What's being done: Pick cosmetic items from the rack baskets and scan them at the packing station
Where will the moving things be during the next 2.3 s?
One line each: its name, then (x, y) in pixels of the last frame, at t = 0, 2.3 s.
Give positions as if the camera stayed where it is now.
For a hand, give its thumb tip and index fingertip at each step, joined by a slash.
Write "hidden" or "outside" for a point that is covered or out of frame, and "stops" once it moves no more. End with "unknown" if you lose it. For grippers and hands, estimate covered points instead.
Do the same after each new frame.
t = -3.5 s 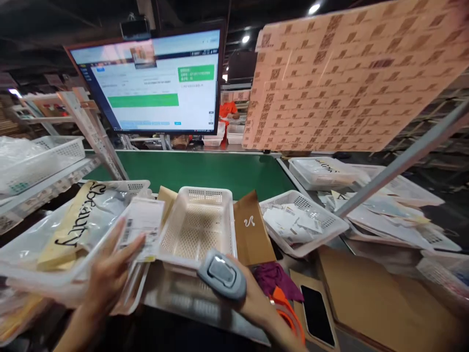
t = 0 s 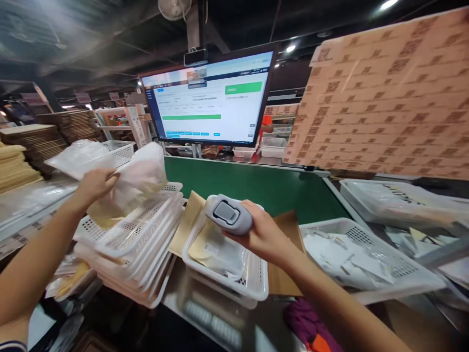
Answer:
gray handheld barcode scanner: (228, 214) outside
right hand: (222, 229)/(224, 214) outside

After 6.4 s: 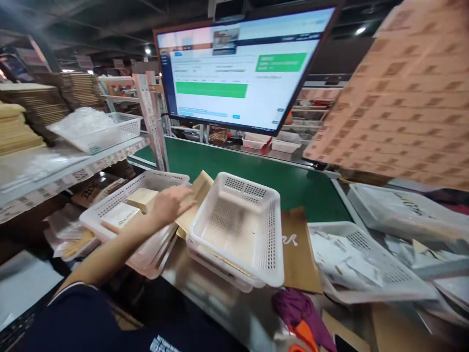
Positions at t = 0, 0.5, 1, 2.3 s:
left hand: (195, 206)/(192, 197) (159, 200)/(163, 199) (174, 180)/(176, 181) unknown

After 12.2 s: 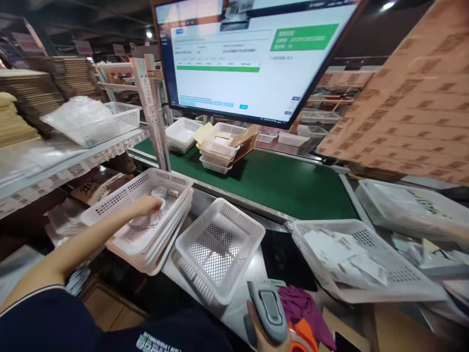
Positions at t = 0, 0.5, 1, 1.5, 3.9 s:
gray handheld barcode scanner: (267, 311) (224, 243) (232, 268) (217, 218) (250, 234)
white barcode slip: (159, 198) (211, 211) (215, 269) hidden hidden
round white cosmetic jar: hidden (165, 196) (163, 202) (202, 192) (231, 247)
left hand: (160, 204)/(157, 203) (212, 209)/(211, 208) (163, 211)/(158, 201) (196, 182)/(198, 188) unknown
right hand: (247, 300)/(254, 291) (235, 262)/(232, 230) (237, 281)/(234, 268) (224, 230)/(218, 210) (253, 242)/(248, 223)

